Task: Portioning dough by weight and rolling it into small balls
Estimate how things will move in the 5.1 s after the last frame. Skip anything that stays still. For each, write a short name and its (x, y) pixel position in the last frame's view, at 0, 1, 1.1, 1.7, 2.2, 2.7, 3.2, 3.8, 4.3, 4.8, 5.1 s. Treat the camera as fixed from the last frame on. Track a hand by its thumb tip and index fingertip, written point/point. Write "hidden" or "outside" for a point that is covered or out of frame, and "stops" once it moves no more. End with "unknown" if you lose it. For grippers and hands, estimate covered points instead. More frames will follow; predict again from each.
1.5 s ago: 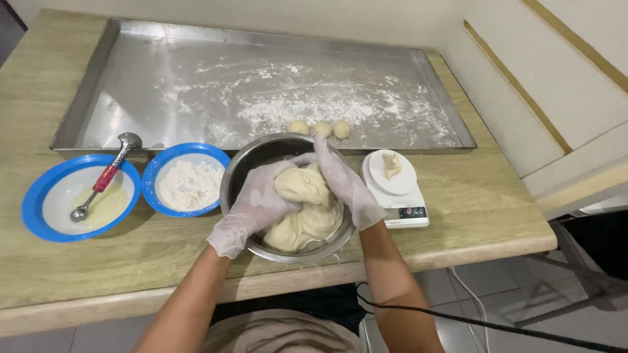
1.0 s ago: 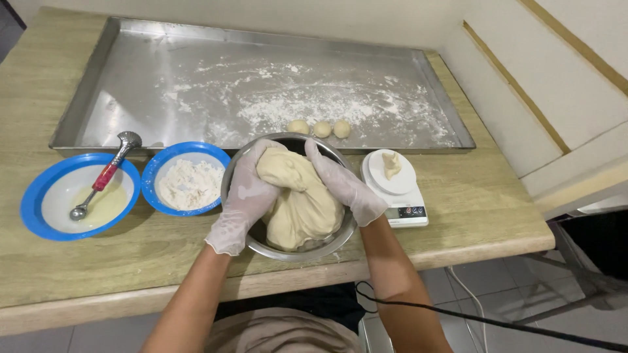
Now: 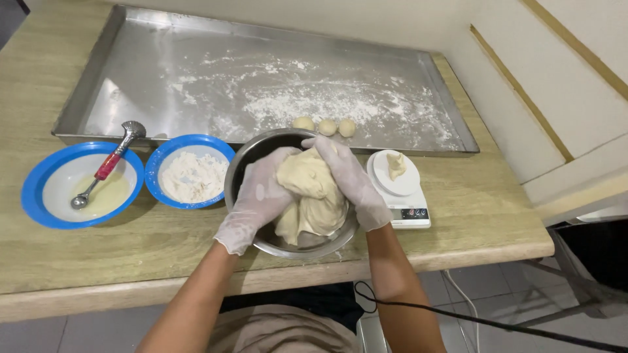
large mass of dough: (312, 193) (326, 158) (315, 155) (306, 164) (306, 170) (309, 183) (305, 188) (314, 194) (315, 195) (320, 199) (319, 198)
left hand: (305, 185)/(305, 154) (339, 210)/(288, 127) (343, 202)/(289, 127) (289, 159)/(277, 141) (303, 145)/(295, 124) (308, 183)/(297, 131) (239, 122)/(288, 123) (328, 200)/(303, 146) (322, 202)/(305, 146) (303, 168)/(298, 144) (285, 150)/(284, 131)
right hand: (307, 136)/(302, 136) (359, 121)/(331, 124) (359, 125)/(321, 127) (306, 173)/(299, 133) (309, 167)/(320, 137) (335, 143)/(305, 128) (305, 152)/(289, 138) (389, 158)/(329, 103) (352, 135)/(308, 126) (315, 140)/(304, 135) (300, 155)/(291, 151)

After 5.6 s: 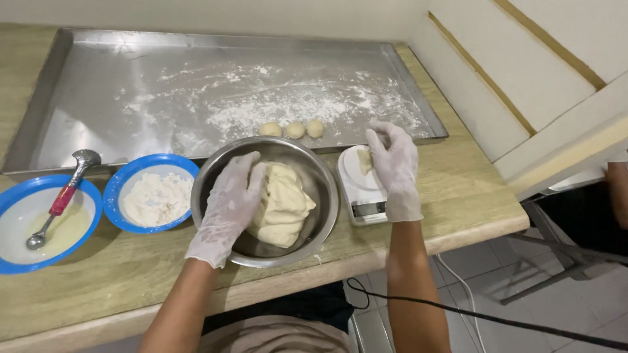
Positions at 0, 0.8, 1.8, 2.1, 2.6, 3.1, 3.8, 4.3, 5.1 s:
small dough portion: (366, 160) (361, 139) (253, 159) (262, 165) (280, 176) (265, 179) (260, 177) (268, 178) (282, 188)
left hand: (263, 165)/(258, 152) (248, 154)/(256, 145) (243, 120)/(247, 93) (274, 156)/(279, 122) (262, 163)/(286, 117) (234, 149)/(260, 108) (221, 126)/(234, 75) (282, 142)/(246, 75) (269, 179)/(273, 105)
right hand: (365, 136)/(368, 128) (358, 141)/(358, 122) (279, 145)/(249, 118) (297, 133)/(286, 100) (322, 128)/(305, 97) (302, 129)/(310, 132) (307, 163)/(292, 119) (303, 143)/(276, 108) (314, 141)/(285, 110)

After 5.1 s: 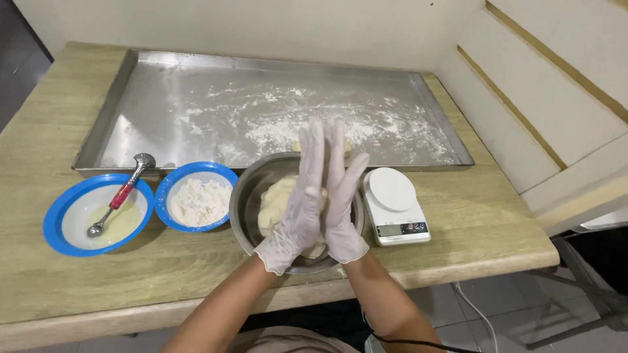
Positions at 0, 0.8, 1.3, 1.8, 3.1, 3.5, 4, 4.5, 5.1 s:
small dough portion: (322, 199) (311, 190) (307, 191) (308, 193) (303, 195) (306, 197) (306, 197) (299, 199) (314, 202)
left hand: (313, 190)/(317, 127) (296, 144)/(307, 93) (319, 156)/(313, 114) (304, 158)/(312, 94) (267, 168)/(281, 93) (267, 183)/(274, 108) (269, 171)/(267, 104) (276, 171)/(268, 108) (282, 180)/(294, 115)
right hand: (351, 160)/(324, 131) (373, 155)/(350, 114) (344, 173)/(328, 127) (354, 170)/(325, 125) (342, 172)/(315, 127) (356, 170)/(328, 137) (351, 169)/(314, 125) (330, 174)/(297, 131) (365, 156)/(320, 113)

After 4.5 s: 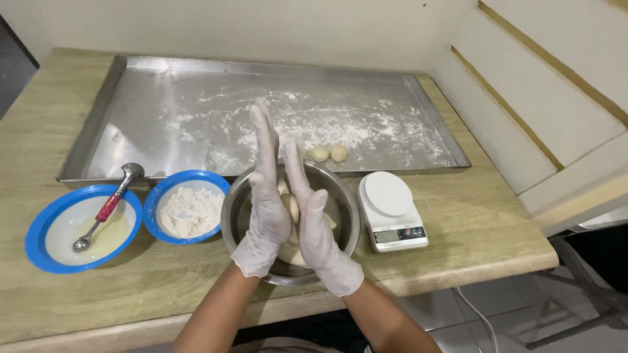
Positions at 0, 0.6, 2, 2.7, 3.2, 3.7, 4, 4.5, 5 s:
small dough portion: (291, 208) (308, 211) (317, 196) (298, 198) (299, 201) (300, 199) (320, 204) (309, 201) (299, 202)
left hand: (267, 180)/(258, 113) (272, 189)/(285, 120) (317, 187)/(312, 129) (270, 175)/(298, 110) (299, 181)/(304, 123) (278, 173)/(298, 106) (306, 225)/(314, 137) (292, 193)/(308, 118) (279, 180)/(284, 118)
right hand: (323, 182)/(290, 136) (359, 162)/(313, 117) (354, 155)/(316, 114) (335, 146)/(304, 115) (327, 165)/(296, 135) (344, 173)/(297, 127) (360, 149)/(313, 105) (350, 148)/(305, 105) (345, 164)/(304, 119)

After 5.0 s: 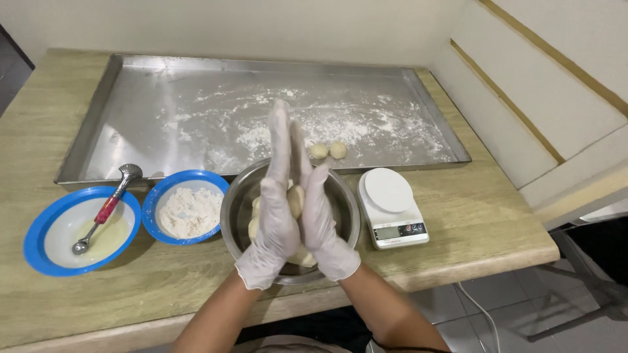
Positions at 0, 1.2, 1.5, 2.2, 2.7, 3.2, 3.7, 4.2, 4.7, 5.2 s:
small dough portion: (295, 201) (295, 203) (297, 195) (288, 205) (291, 206) (310, 200) (310, 208) (300, 203) (310, 209) (299, 206)
left hand: (274, 179)/(278, 116) (256, 156)/(275, 103) (258, 165)/(277, 105) (242, 164)/(268, 103) (237, 170)/(265, 101) (276, 197)/(291, 148) (287, 189)/(302, 154) (270, 172)/(291, 126) (314, 172)/(313, 133) (248, 159)/(290, 147)
right hand: (341, 161)/(299, 117) (347, 172)/(306, 125) (337, 153)/(303, 111) (344, 180)/(308, 123) (324, 184)/(298, 134) (383, 154)/(343, 101) (384, 170)/(340, 94) (369, 175)/(329, 115) (366, 158)/(323, 118) (364, 155)/(319, 129)

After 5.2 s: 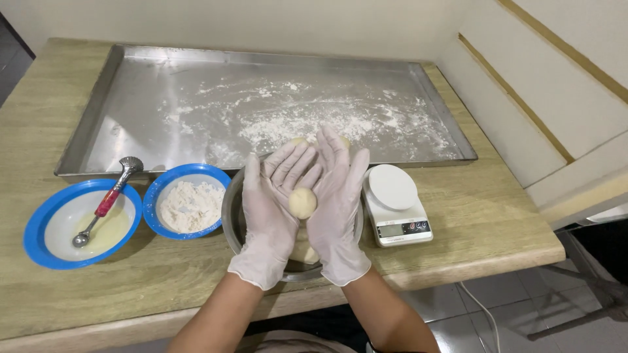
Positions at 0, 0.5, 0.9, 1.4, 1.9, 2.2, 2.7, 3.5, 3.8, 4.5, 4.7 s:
large mass of dough: (301, 244) (301, 244) (301, 244) (301, 244) (301, 244) (301, 244) (301, 244) (290, 225) (292, 223) stops
small dough portion: (302, 203) (283, 188) (300, 152) (281, 141) (280, 142) (277, 142) stops
left hand: (251, 153)/(294, 142) (279, 136)/(305, 130) (310, 163)/(317, 139) (284, 139)/(287, 130) (283, 141)/(287, 132) (276, 146)/(283, 133) (263, 131)/(280, 118) (297, 173)/(301, 172) (295, 174)/(298, 175) (298, 179)/(304, 172) (292, 191)/(301, 161)
right hand: (371, 152)/(325, 124) (320, 161)/(284, 162) (369, 138)/(320, 130) (379, 140)/(355, 130) (354, 138)/(338, 136) (354, 140)/(338, 138) (346, 143)/(328, 145) (278, 236)/(290, 179) (295, 213)/(297, 189) (313, 189)/(315, 182) (304, 194)/(312, 175)

